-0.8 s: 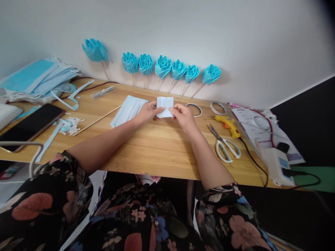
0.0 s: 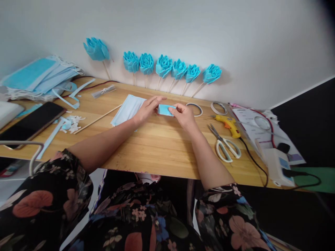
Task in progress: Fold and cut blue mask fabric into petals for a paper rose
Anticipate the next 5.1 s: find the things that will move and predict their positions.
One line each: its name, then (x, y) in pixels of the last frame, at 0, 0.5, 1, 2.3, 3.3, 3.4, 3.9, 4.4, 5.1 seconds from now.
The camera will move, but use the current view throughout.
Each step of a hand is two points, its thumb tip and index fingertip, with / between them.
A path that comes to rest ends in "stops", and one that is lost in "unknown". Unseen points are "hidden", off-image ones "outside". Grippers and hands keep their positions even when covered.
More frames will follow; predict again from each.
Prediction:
left hand: (163, 99)/(166, 101) (170, 107)/(163, 111) (166, 100)/(165, 106) (166, 107)/(163, 104) (161, 108)/(161, 109) (161, 106)/(163, 106) (167, 106)/(163, 111) (166, 102)/(162, 111) (167, 106)/(165, 99)
right hand: (168, 107)/(170, 112) (169, 105)/(171, 112) (172, 104)/(171, 110) (169, 106)/(172, 111) (170, 107)/(169, 114) (167, 112)/(168, 115) (167, 109)/(167, 113) (163, 112)/(167, 118) (165, 113)/(166, 109)

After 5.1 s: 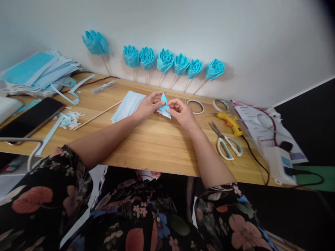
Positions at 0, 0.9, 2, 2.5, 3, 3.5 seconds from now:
left hand: (168, 103)/(166, 96) (167, 104)/(167, 94) (168, 105)/(166, 104) (167, 103)/(164, 102) (168, 101)/(165, 106) (167, 100)/(162, 105)
right hand: (166, 110)/(167, 106) (167, 108)/(167, 98) (169, 105)/(169, 102) (168, 106)/(167, 97) (169, 105)/(168, 98) (167, 105)/(167, 106)

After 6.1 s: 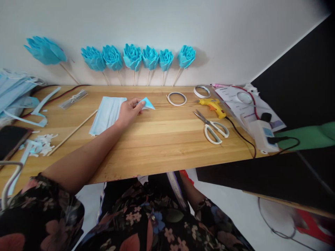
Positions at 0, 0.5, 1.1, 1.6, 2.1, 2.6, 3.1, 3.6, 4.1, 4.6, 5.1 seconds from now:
small blue and white mask fabric piece: (148, 105) (149, 106) (149, 107) (146, 103) (144, 104) (143, 106) (142, 100) (143, 100) (146, 100) stops
left hand: (145, 101)/(143, 106) (146, 103)/(144, 109) (149, 105)/(146, 111) (143, 99)/(139, 109) (136, 93)/(138, 97) (143, 95)/(140, 106) (145, 99)/(142, 106) (144, 99)/(140, 107) (142, 95)/(139, 103) (144, 98)/(142, 102) (141, 95)/(142, 97)

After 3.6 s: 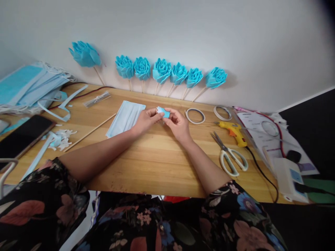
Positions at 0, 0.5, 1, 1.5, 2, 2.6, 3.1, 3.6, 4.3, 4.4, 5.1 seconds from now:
left hand: (166, 114)/(159, 120) (165, 110)/(160, 116) (165, 112)/(162, 114) (163, 109)/(163, 109) (161, 111)/(162, 107) (168, 112)/(164, 113) (167, 111)/(161, 115) (167, 112)/(161, 117) (168, 114)/(166, 109) (168, 115)/(166, 110) (167, 115)/(164, 112)
right hand: (162, 119)/(163, 110) (166, 115)/(165, 114) (165, 116)/(165, 113) (168, 113)/(168, 112) (165, 117)/(167, 114) (172, 111)/(166, 112) (167, 114)/(168, 117) (172, 112)/(172, 117) (167, 116)/(169, 113) (167, 117)/(168, 114) (165, 117)/(168, 116)

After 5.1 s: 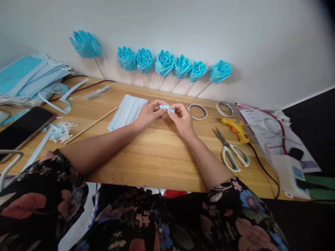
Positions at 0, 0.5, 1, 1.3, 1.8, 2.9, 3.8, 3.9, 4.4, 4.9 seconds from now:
left hand: (169, 110)/(167, 107) (169, 109)/(166, 105) (169, 111)/(163, 114) (170, 109)/(163, 112) (170, 108)/(163, 111) (160, 100)/(159, 99) (166, 108)/(165, 106) (166, 108)/(165, 105) (167, 110)/(165, 109) (166, 105)/(165, 108)
right hand: (167, 111)/(170, 110) (172, 107)/(171, 107) (174, 105)/(172, 114) (175, 105)/(173, 117) (172, 105)/(173, 114) (169, 113)/(169, 113) (171, 108)/(171, 112) (170, 109)/(173, 112) (169, 112)/(166, 111) (167, 112)/(166, 110)

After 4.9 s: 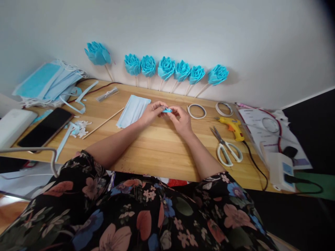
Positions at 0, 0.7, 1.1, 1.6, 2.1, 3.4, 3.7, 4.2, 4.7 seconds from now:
left hand: (167, 107)/(166, 108) (168, 104)/(164, 109) (171, 110)/(168, 111) (170, 108)/(162, 113) (166, 101)/(164, 106) (172, 109)/(165, 110) (171, 109)/(164, 110) (169, 104)/(163, 113) (165, 100)/(164, 110)
right hand: (168, 113)/(167, 110) (171, 110)/(171, 109) (172, 110)/(172, 108) (167, 113)/(167, 109) (174, 107)/(171, 115) (175, 107)/(171, 113) (171, 109)/(170, 113) stops

